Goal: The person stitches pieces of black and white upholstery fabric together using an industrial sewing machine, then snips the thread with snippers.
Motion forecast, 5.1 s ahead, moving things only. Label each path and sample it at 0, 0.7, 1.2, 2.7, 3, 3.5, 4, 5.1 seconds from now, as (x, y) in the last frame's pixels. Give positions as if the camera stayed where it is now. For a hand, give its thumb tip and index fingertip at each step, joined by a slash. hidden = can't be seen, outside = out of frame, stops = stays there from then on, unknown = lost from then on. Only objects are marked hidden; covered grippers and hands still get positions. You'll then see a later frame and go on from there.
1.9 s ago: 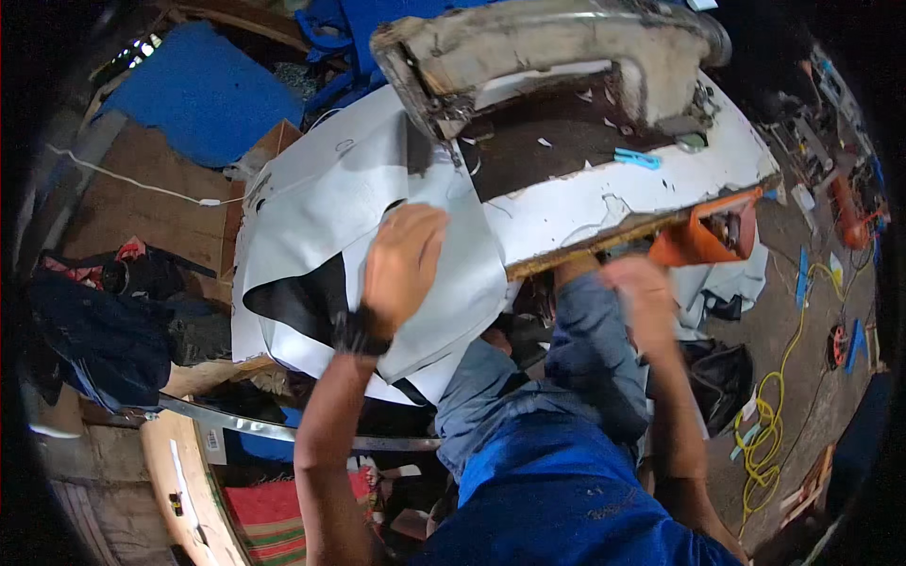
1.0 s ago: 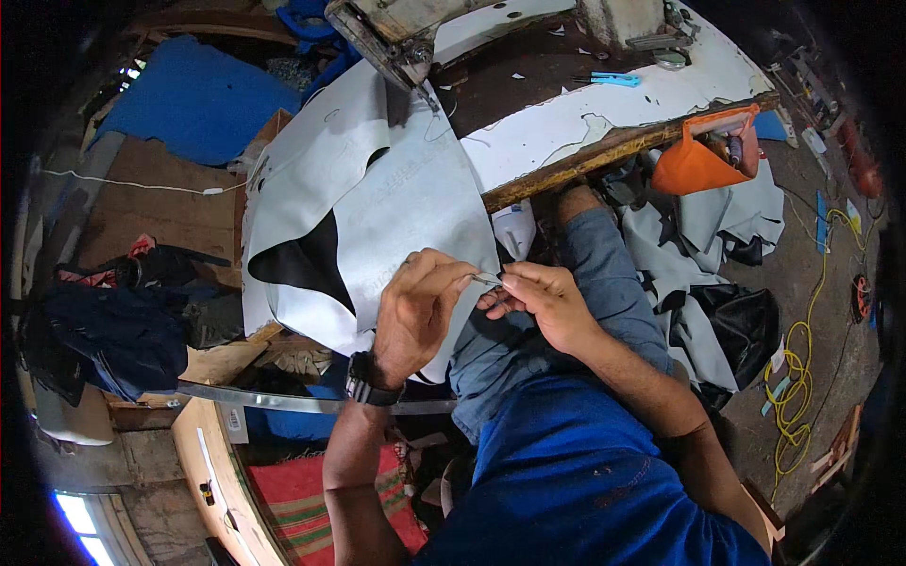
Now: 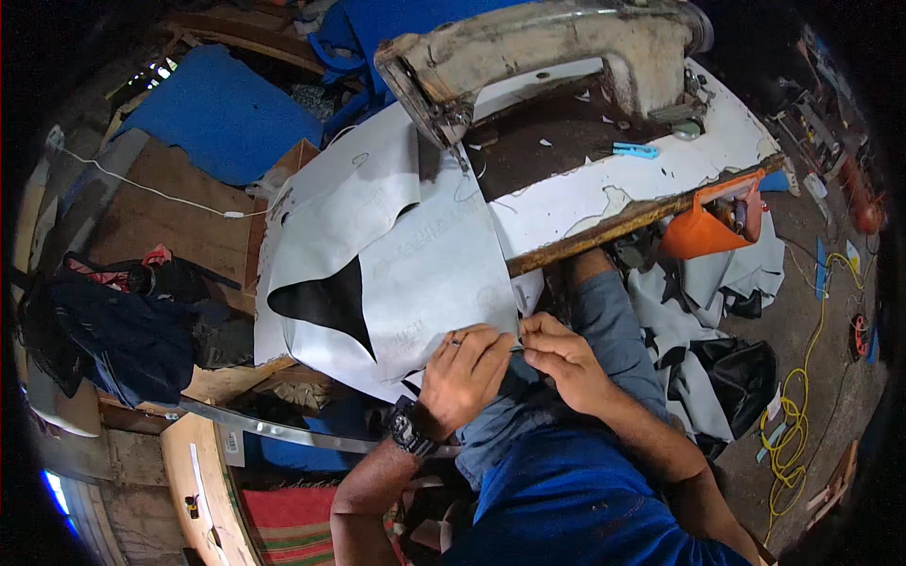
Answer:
black and white upholstery fabric: (394, 255) (391, 270) (395, 262) (396, 231) (394, 230) (397, 223) (381, 210) (371, 215)
light blue thread snippers: (633, 150) (633, 150) (633, 150) (633, 150) (633, 150) (633, 150) (633, 150) (539, 167)
left hand: (502, 355)/(507, 336) (389, 263)/(378, 231) (393, 274)/(390, 239) (387, 229)/(382, 204) (384, 212)/(379, 193) (382, 192)/(378, 177) (375, 195)/(367, 172) (472, 215)/(468, 216)
right hand: (527, 354)/(518, 349) (532, 342)/(520, 323) (535, 346)/(534, 334) (530, 268)/(516, 254) (513, 250)/(506, 236) (503, 219)/(498, 208) (501, 200)/(490, 191) (541, 168)/(534, 156)

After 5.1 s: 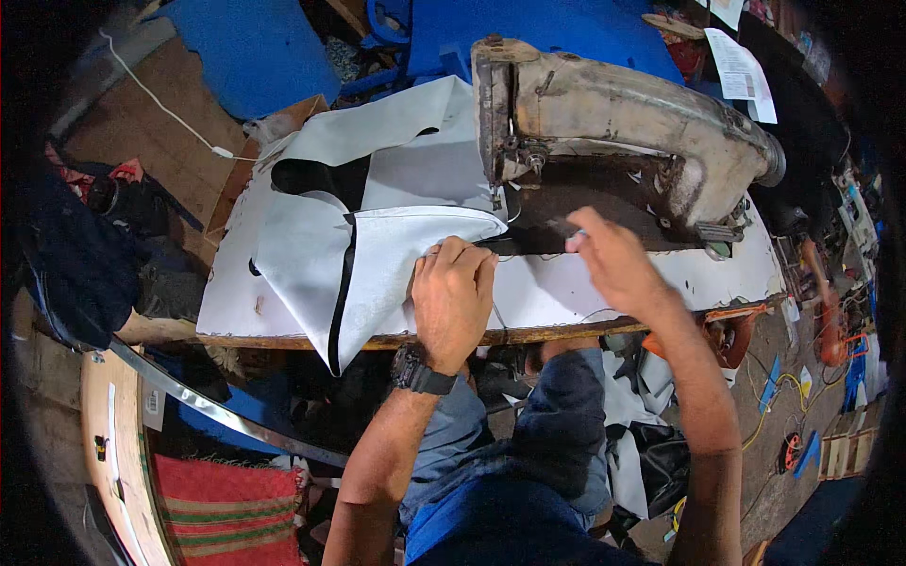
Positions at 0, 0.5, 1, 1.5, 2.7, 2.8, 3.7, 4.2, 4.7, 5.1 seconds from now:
black and white upholstery fabric: (379, 219) (378, 217) (377, 218) (377, 222) (372, 189) (395, 185) (388, 179) (385, 179) (381, 177) (389, 180)
light blue thread snippers: (578, 238) hidden hidden hidden (662, 271) stops
left hand: (490, 261)/(484, 259) (490, 262)/(485, 259) (484, 266)/(481, 259) (472, 302)/(471, 293) (338, 123)/(337, 101) (389, 133)/(392, 109) (458, 261)/(462, 247) (463, 242)/(475, 231) (469, 220)/(470, 215) (476, 250)/(485, 238)
right hand: (578, 239)/(575, 223) (518, 250)/(528, 240) (517, 254)/(517, 243) (511, 271)/(521, 258) (502, 247)/(486, 219) (511, 243)/(498, 219) (508, 245)/(506, 238) stops

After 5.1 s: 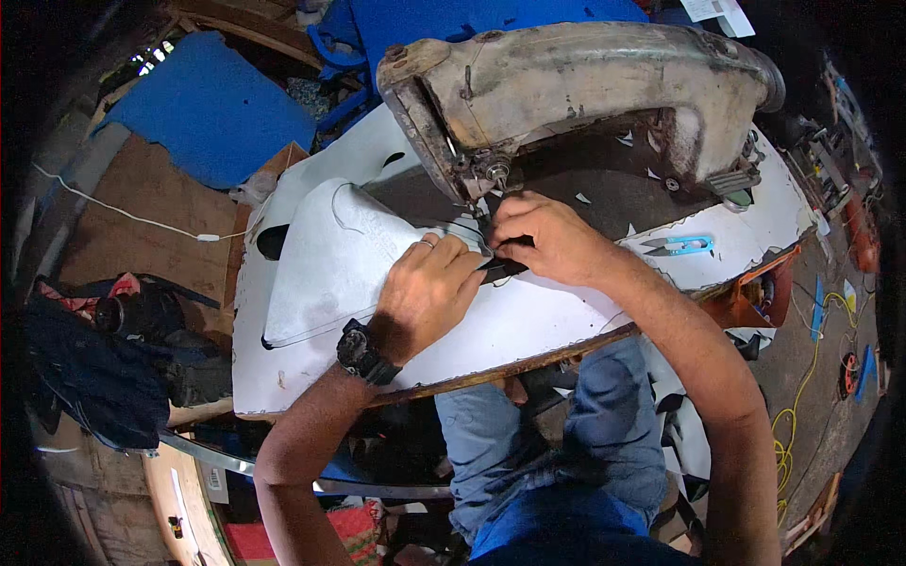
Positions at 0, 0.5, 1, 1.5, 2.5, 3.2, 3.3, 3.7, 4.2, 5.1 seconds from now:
left hand: (472, 275)/(477, 261) (476, 265)/(476, 254) (462, 267)/(471, 255) (466, 290)/(477, 267) (462, 286)/(478, 262) (459, 255)/(467, 240) (456, 256)/(464, 243) (458, 258)/(467, 246) (456, 260)/(465, 247) (464, 263)/(478, 251)

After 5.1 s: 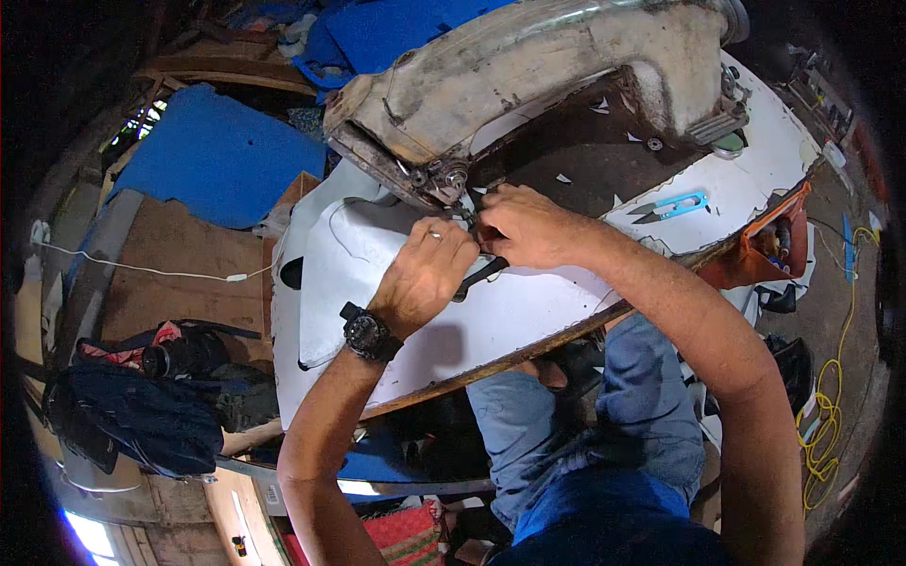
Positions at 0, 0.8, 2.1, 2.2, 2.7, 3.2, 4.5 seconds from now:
black and white upholstery fabric: (361, 248) (362, 256) (362, 253) (359, 253) (359, 253) (356, 253) (367, 266)
left hand: (462, 264)/(471, 250) (467, 268)/(473, 258) (460, 286)/(478, 260) (454, 283)/(476, 262) (462, 280)/(473, 258) (459, 287)/(479, 265) (454, 271)/(475, 248)
right hand: (493, 247)/(496, 237) (492, 249)/(493, 237) (530, 247)/(508, 252) (525, 244)/(499, 245) (526, 252)/(498, 255) (528, 256)/(500, 255) (527, 262)/(502, 243)

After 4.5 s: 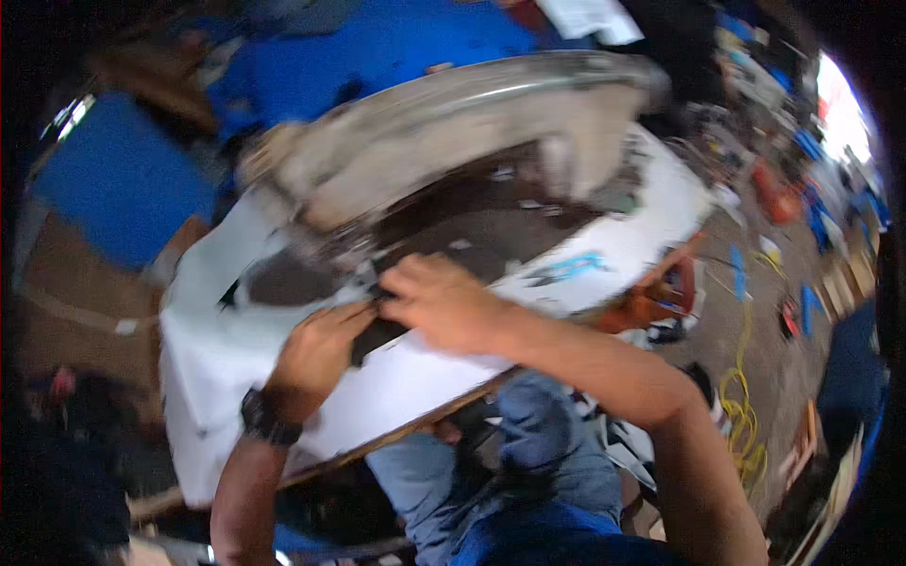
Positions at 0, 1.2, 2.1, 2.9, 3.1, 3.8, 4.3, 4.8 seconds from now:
black and white upholstery fabric: (255, 333) (240, 317) (240, 319) (240, 308) (234, 304) stops
left hand: (344, 339)/(364, 314) (348, 336)/(364, 313) (343, 335)/(361, 313) (335, 312)/(353, 294) (334, 308)/(352, 294) (335, 305)/(347, 288) (334, 295)/(330, 276) (328, 299)/(346, 283)
right hand: (416, 327)/(390, 309) (414, 332)/(394, 306) (401, 323)/(388, 305) (406, 302)/(392, 286) (417, 308)/(403, 292) (392, 328)/(378, 302) stops

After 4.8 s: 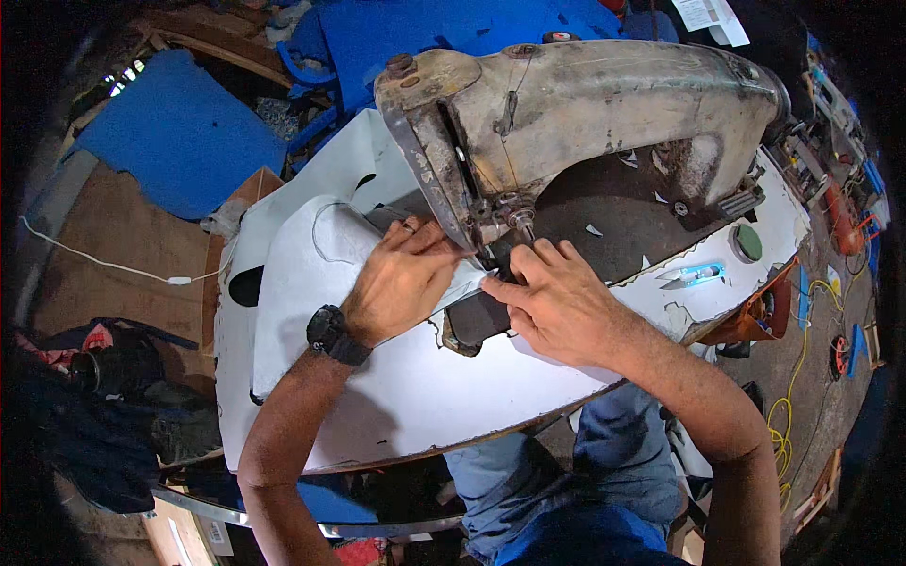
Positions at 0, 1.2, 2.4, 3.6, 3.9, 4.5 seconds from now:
black and white upholstery fabric: (328, 255) (326, 259) (344, 275) (336, 275) stops
left hand: (443, 266)/(466, 252) (438, 309)/(464, 271) (447, 306)/(464, 274) (450, 303)/(460, 280) (450, 270)/(451, 247) (454, 261)/(454, 244)
right hand: (516, 311)/(497, 282) (515, 321)/(501, 297) (515, 318)/(508, 295) (689, 202)/(697, 211) (751, 56)/(740, 52) (585, 300)/(571, 280)

